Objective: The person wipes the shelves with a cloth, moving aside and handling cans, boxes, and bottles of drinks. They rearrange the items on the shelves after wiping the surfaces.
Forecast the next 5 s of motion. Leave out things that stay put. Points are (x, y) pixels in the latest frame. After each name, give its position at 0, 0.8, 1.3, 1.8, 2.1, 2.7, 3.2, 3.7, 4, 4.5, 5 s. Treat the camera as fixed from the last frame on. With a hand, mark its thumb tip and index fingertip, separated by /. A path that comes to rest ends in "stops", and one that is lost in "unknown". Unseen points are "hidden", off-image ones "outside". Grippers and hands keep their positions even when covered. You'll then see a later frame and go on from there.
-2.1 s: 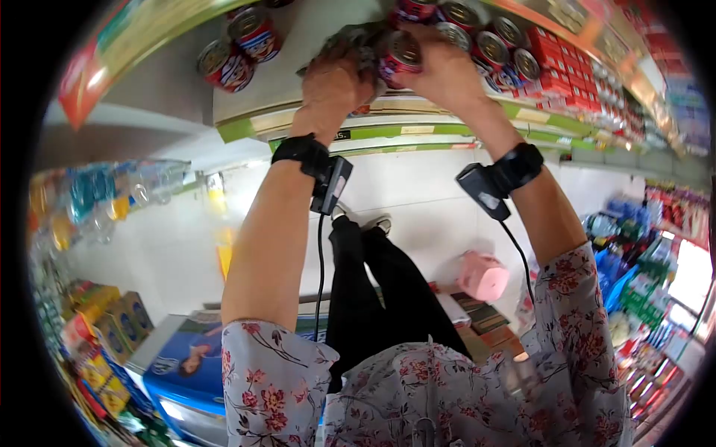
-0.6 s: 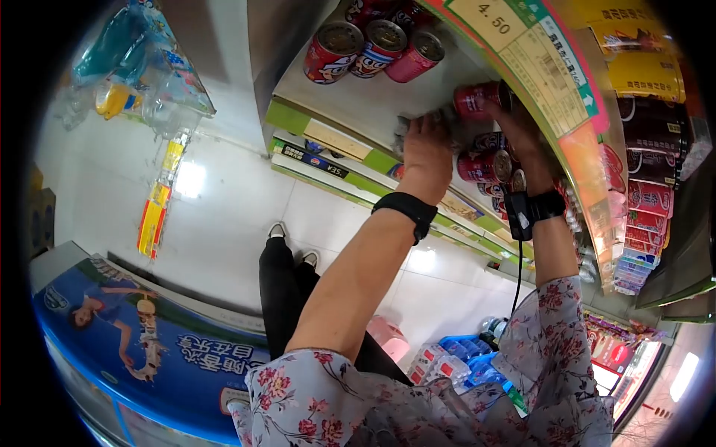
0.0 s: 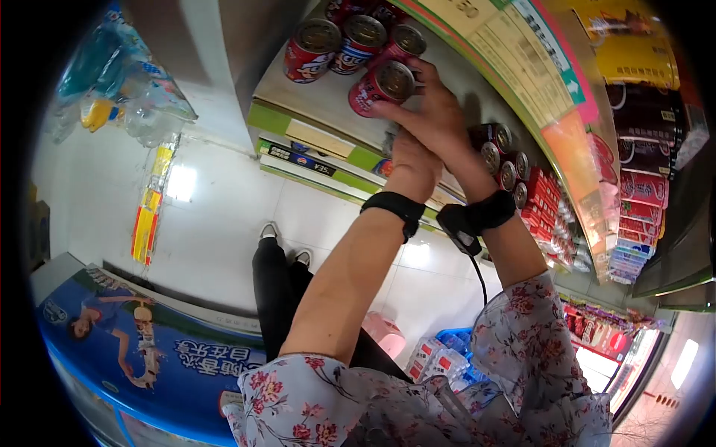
gray cleaning cloth: (393, 140) (422, 123) (422, 122) (424, 121) (421, 126) (429, 123) (425, 135) (440, 144) (448, 150) (464, 115) (475, 131)
red cartoon-face can: hidden (456, 77) (430, 39) (433, 55) (433, 55) hidden hidden hidden hidden hidden hidden
pink drink can: (483, 159) (483, 159) (483, 159) (474, 159) (466, 103) (424, 88) stops
left hand: (440, 142)/(442, 115) (432, 150)/(436, 124) (434, 154)/(441, 126) (434, 152)/(441, 129) (432, 152)/(436, 129) (429, 155)/(438, 126) (418, 156)/(425, 123) (453, 110)/(460, 98) (433, 162)/(445, 149) (450, 138)/(463, 124) (464, 151)/(476, 126)
right hand: (376, 109)/(409, 66) (481, 69)/(483, 57) (448, 54)/(462, 38) (482, 170)/(498, 142) (464, 120)/(487, 88) (473, 149)/(495, 131) (488, 199)/(513, 186) (486, 196)/(503, 183) (489, 198)/(504, 184) (481, 198)/(504, 186) (480, 199)/(503, 186)

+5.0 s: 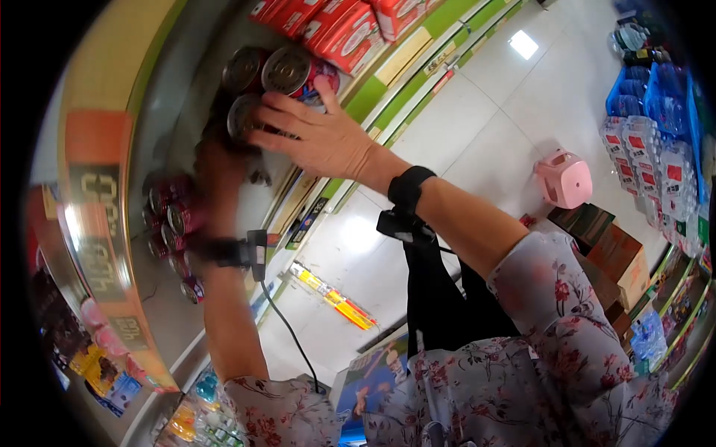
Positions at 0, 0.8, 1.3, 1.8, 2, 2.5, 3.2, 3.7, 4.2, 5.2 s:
gray cleaning cloth: (227, 129) hidden hidden hidden hidden hidden hidden (249, 140) (241, 172) (222, 117)
left hand: (253, 140)/(225, 118) (224, 91)/(222, 80) (225, 48)/(227, 39) (213, 73)/(217, 62) (218, 89)/(225, 73) (215, 95)/(214, 85) (243, 102)/(234, 86) (271, 164)/(260, 163) (263, 192)/(223, 170) (240, 126)/(231, 102)
right hand: (296, 143)/(253, 138) (297, 142)/(252, 142) (289, 142)/(259, 140) (293, 141)/(254, 142) (290, 142)/(257, 139) (291, 140)/(260, 137) (300, 142)/(253, 137) (277, 146)/(238, 123) (283, 133)/(238, 124) (273, 132)/(233, 119)

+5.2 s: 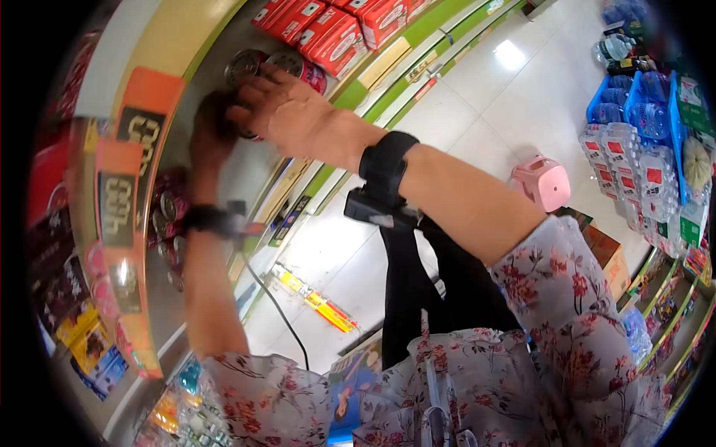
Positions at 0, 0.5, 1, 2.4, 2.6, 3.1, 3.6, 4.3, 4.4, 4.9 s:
gray cleaning cloth: (218, 110) (245, 166) (239, 183) (240, 179) (239, 178) (240, 179) (251, 199) (246, 161) (265, 131) (267, 68)
red cartoon-face can: (248, 121) (257, 121) (216, 156) (200, 163) stops
pink can with blue lettering: (299, 73) (299, 73) (299, 73) (299, 73) (295, 81) (215, 157) (200, 227) (206, 218) stops
left hand: (234, 120)/(227, 96) (277, 174)/(255, 158) (280, 175)/(248, 159) (284, 173)/(245, 157) (290, 172)/(248, 155) (291, 175)/(244, 156) (261, 159)/(237, 143) (278, 168)/(254, 142) (289, 147)/(271, 117) (286, 78)/(280, 53)
right hand: (268, 124)/(233, 109) (268, 137)/(234, 111) (202, 120)/(192, 123) (248, 78)/(214, 65) (290, 84)/(246, 70) (219, 185)/(186, 158) (206, 248)/(175, 231) (332, 64)/(284, 5) (335, 66)/(284, 6) (339, 58)/(296, 2)

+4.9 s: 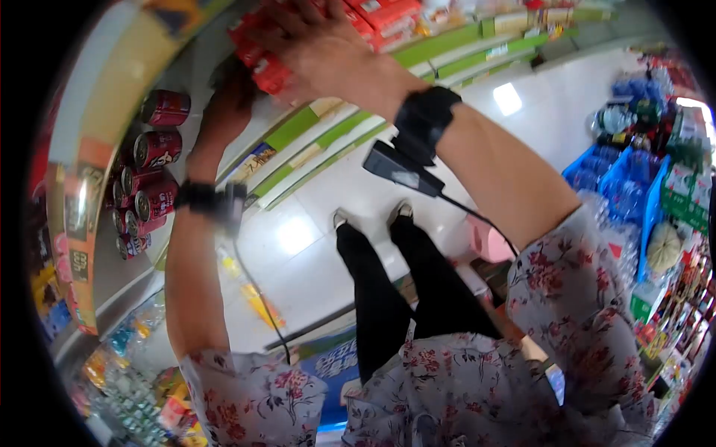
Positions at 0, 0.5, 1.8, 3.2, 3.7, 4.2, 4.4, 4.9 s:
gray cleaning cloth: (233, 78) hidden hidden (242, 106) (222, 131) (189, 162) (206, 155) (245, 150)
right hand: (282, 93)/(253, 33) (280, 66)/(269, 19) (284, 57)/(272, 23) (280, 90)/(257, 29) (285, 86)/(256, 31) (294, 88)/(267, 31) stops

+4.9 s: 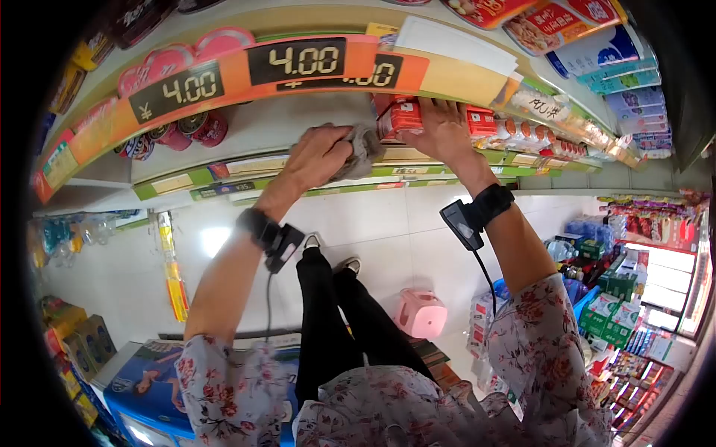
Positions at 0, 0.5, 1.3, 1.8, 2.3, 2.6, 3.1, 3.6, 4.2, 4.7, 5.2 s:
gray cleaning cloth: (349, 151) (277, 146) (278, 154) (276, 153) (280, 154) (375, 120) (360, 107) hidden hidden (378, 116) hidden
red milk carton pack: (398, 116) (398, 116) (381, 101) (289, 96) (295, 95) stops
left hand: (345, 140)/(344, 138) (299, 143)/(293, 135) (303, 169)/(292, 142) (302, 169)/(291, 138) (306, 166)/(296, 139) (371, 135)/(364, 109) (379, 112)/(393, 89) (390, 94)/(400, 75) (393, 99)/(410, 82) (371, 134)/(381, 112) (353, 47)/(364, 33)
right hand: (401, 135)/(417, 87) (404, 136)/(398, 70) (387, 128)/(368, 74) (282, 109)/(267, 63) (388, 125)/(387, 71) (429, 140)/(440, 89) (439, 134)/(452, 85) (443, 128)/(458, 83) (438, 131)/(458, 84) (437, 135)/(460, 90) (435, 123)/(461, 83)

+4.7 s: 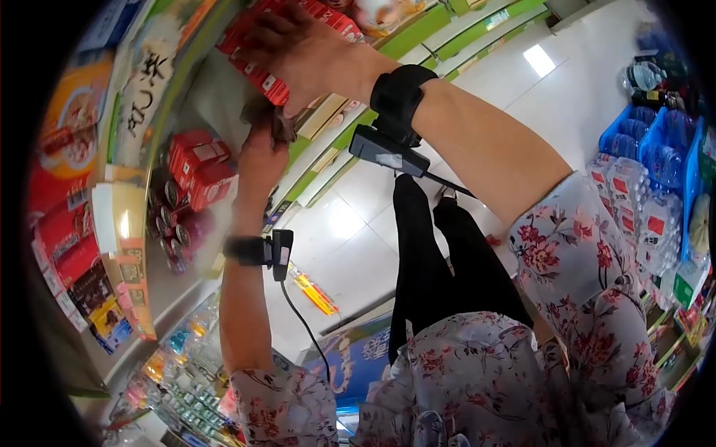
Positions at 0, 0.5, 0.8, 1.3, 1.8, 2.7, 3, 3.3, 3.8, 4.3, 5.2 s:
gray cleaning cloth: (268, 115) hidden hidden hidden hidden (273, 126) (288, 156) (325, 156) (312, 100) (276, 114) (268, 152)
red milk carton pack: (260, 73) (260, 73) (260, 73) (260, 73) (260, 73) (260, 73) (260, 73) (260, 73) (270, 76) (237, 113) (211, 166)
left hand: (276, 134)/(269, 108) (223, 76)/(220, 58) (224, 61)/(222, 45) (271, 93)/(268, 72) (224, 74)/(225, 58) (274, 143)/(279, 113) (288, 173)/(286, 148) (323, 172)/(315, 145) (320, 117)/(302, 98) (290, 129)/(272, 125) (278, 160)/(268, 150)
right hand: (291, 99)/(247, 54) (279, 92)/(245, 46) (272, 84)/(248, 46) (285, 94)/(243, 50) (285, 94)/(243, 51) (292, 109)/(251, 53) (279, 135)/(244, 74) (224, 112)/(223, 64) (198, 89)/(194, 52) (188, 125)/(179, 94) (277, 29)/(267, 5)

